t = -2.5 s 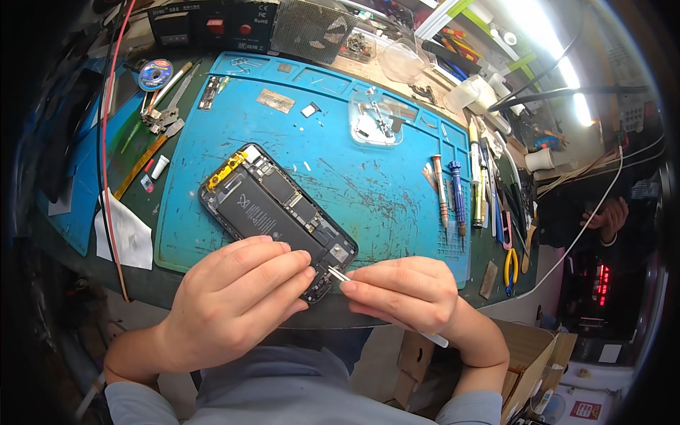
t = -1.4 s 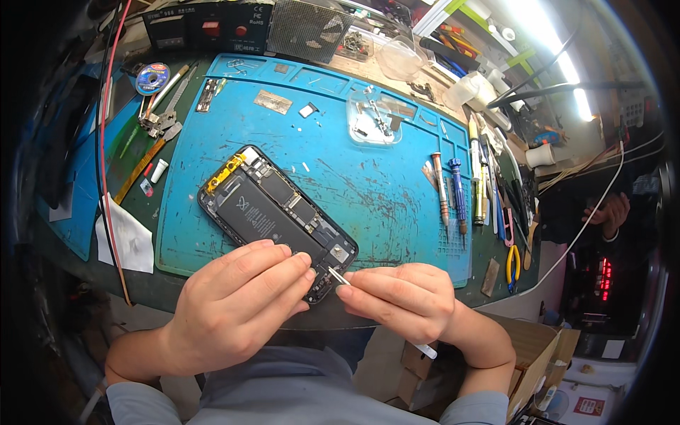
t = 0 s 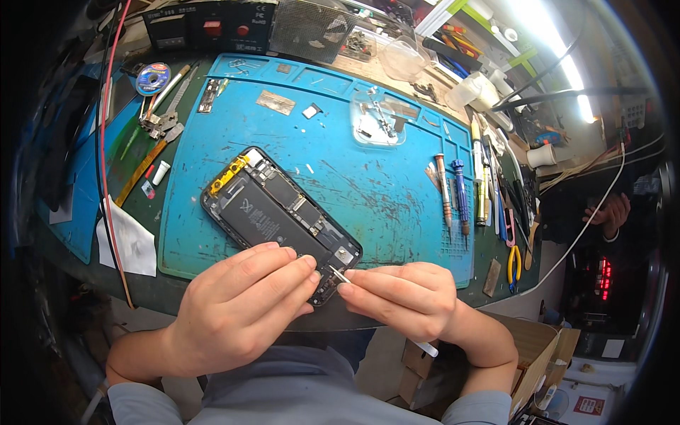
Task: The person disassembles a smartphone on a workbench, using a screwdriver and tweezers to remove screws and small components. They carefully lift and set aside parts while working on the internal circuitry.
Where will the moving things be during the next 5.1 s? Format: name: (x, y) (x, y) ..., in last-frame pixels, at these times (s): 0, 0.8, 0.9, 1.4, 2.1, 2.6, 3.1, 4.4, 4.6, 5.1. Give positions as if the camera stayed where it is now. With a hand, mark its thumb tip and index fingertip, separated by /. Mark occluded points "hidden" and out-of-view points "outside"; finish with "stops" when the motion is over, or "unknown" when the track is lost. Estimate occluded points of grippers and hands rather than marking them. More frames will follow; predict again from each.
opened black smartphone: (279, 224) (281, 224) (282, 223) (282, 224) (281, 215) (292, 227) (301, 222) (311, 230) (314, 230) (319, 228)
metal tweezers with yellow label: (384, 311) (390, 304) (391, 304) (371, 303) (455, 262) (474, 211) hidden hidden hidden (484, 216)
copper and silver precision screwdriver: (444, 193) (444, 193) (444, 193) (444, 193) (444, 193) (444, 193) (477, 172) (385, 223) (395, 209) (413, 211)
left hand: (301, 307)/(310, 277) (301, 305)/(313, 275) (300, 306)/(312, 275) (300, 308)/(309, 268) (293, 291)/(331, 267) (292, 290)/(357, 213) (330, 276)/(357, 181) (341, 238)/(377, 197) (364, 242)/(398, 168) (356, 240)/(399, 166)
right hand: (358, 295)/(348, 285) (351, 296)/(351, 281) (350, 295)/(350, 280) (342, 291)/(339, 276) (432, 238)/(439, 224) (488, 198)/(487, 176) (458, 185)/(472, 141) (372, 257)/(384, 205) (390, 235)/(387, 185) (391, 221)/(391, 157)

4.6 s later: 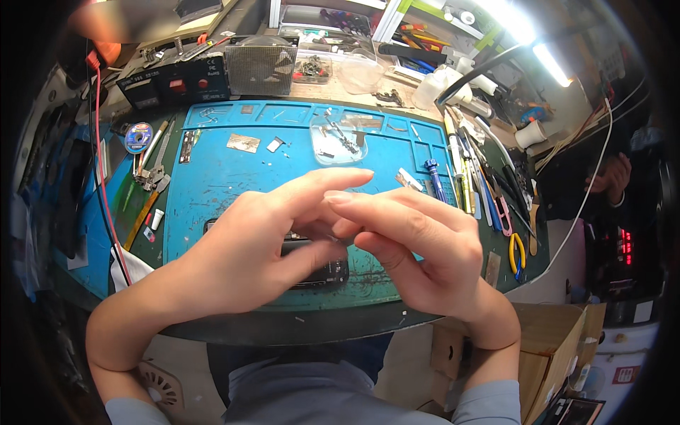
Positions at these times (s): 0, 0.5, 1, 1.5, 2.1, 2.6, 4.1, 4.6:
copper and silver precision screwdriver: (341, 225) (354, 224) (344, 225) (348, 230) (395, 235) (350, 262) hidden hidden
left hand: (336, 257)/(358, 183) (329, 257)/(357, 181) (336, 265)/(357, 180) (345, 263)/(362, 184) (319, 279)/(326, 267) (317, 275)/(328, 267) (337, 296)/(373, 222) (328, 288)/(362, 199)
right hand: (347, 248)/(328, 205) (345, 236)/(314, 181) (345, 238)/(314, 184) (347, 235)/(320, 180) (376, 243)/(388, 166) (343, 268)/(322, 223) (344, 287)/(304, 263) (345, 282)/(310, 241)

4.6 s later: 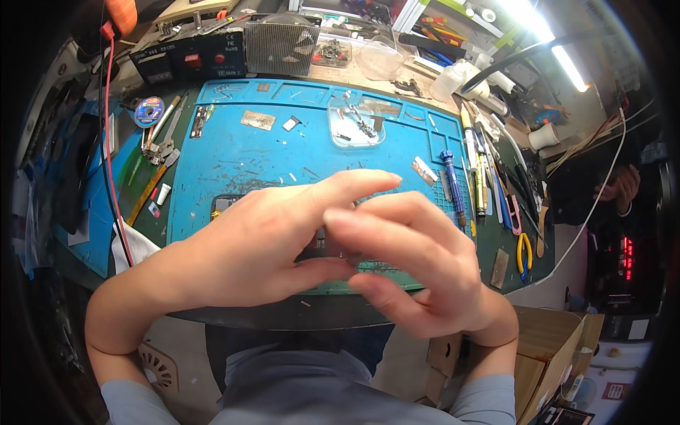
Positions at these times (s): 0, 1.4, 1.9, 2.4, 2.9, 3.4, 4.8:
copper and silver precision screwdriver: hidden (364, 245) (405, 246) (376, 252) hidden hidden (398, 241)
left hand: (338, 274)/(379, 184) (324, 264)/(334, 250) (328, 261)/(333, 248) (321, 259)/(333, 247) (337, 275)/(381, 230) (346, 273)/(395, 196) (340, 271)/(335, 249)
right hand: (358, 267)/(327, 220) (369, 249)/(351, 198) (394, 248)/(396, 178) (372, 250)/(353, 206) (350, 281)/(333, 251) (359, 274)/(327, 254) (386, 244)/(389, 172)

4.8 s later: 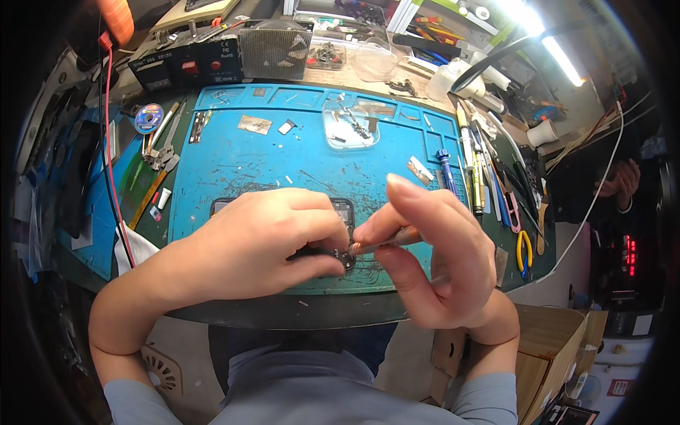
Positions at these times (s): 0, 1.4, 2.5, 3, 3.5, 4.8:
copper and silver precision screwdriver: (389, 240) (369, 212) (367, 211) (366, 202) (365, 200) (446, 168)
left hand: (336, 271)/(332, 249) (321, 239)/(330, 225) (349, 230)/(377, 154) (351, 227)/(367, 147) (353, 237)/(369, 164) (332, 218)/(338, 208)
right hand: (379, 243)/(375, 172) (361, 215)/(351, 164) (351, 222)/(333, 171) (352, 213)/(334, 163) (341, 224)/(328, 152) (429, 160)/(462, 90)

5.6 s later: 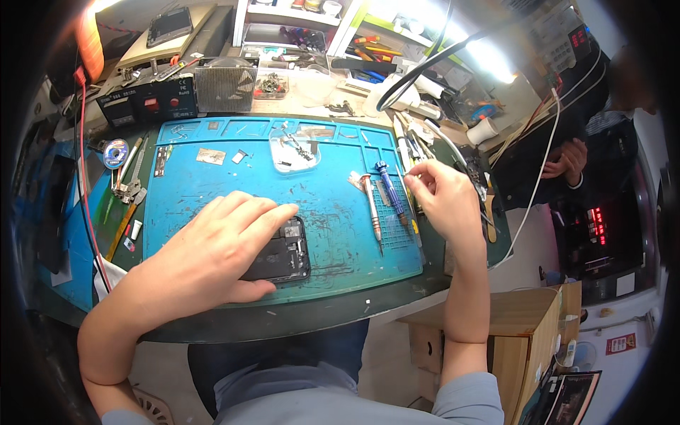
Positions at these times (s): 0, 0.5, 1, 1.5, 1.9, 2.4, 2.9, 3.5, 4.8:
opened black smartphone: (253, 250) (243, 253) (240, 256) (242, 254) (240, 253) (240, 253) (241, 254) hidden (239, 261)
metal tweezers with yellow label: (410, 204) (432, 203) (355, 281) (356, 277) (353, 276) (354, 276) (353, 276) (357, 270) (310, 161)
left hand: (262, 290)/(293, 211) (245, 290)/(295, 225) (245, 290)/(290, 219) (251, 291)/(296, 223) stops
right hand: (406, 180)/(412, 173) (433, 200)/(422, 187) (332, 291)/(317, 274) (330, 279)/(309, 272) (326, 279)/(306, 269) (325, 282)/(309, 269) (322, 285)/(307, 269) (324, 286)/(313, 266) (262, 163)/(270, 160)

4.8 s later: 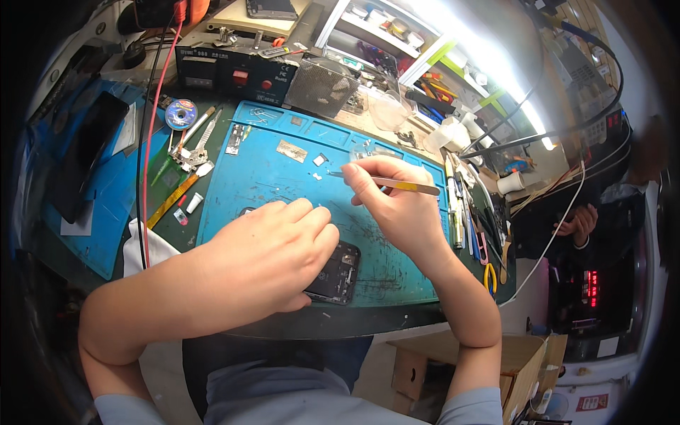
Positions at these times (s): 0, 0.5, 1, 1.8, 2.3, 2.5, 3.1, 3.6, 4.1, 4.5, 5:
metal tweezers with yellow label: (387, 182) (409, 277) (398, 294) (393, 291) (384, 295) (386, 295) (389, 290) (390, 286) (388, 288) (384, 292) (381, 293)
left hand: (294, 297)/(303, 252) (297, 294)/(324, 231) (296, 296)/(328, 226) (295, 296)/(330, 225) (297, 292)/(323, 236) (309, 249)/(324, 228) (303, 238)/(316, 231) (303, 237)/(321, 230) (296, 238)/(316, 229) stops
right hand: (344, 172)/(346, 170) (381, 270)/(383, 252) (369, 285)/(367, 269) (359, 286)/(361, 267) (358, 282)/(361, 267) (358, 281)/(363, 264) (360, 275)/(365, 261) (361, 271)/(367, 259) (359, 271)/(366, 260) (358, 275)/(363, 267) (353, 278)/(356, 268)

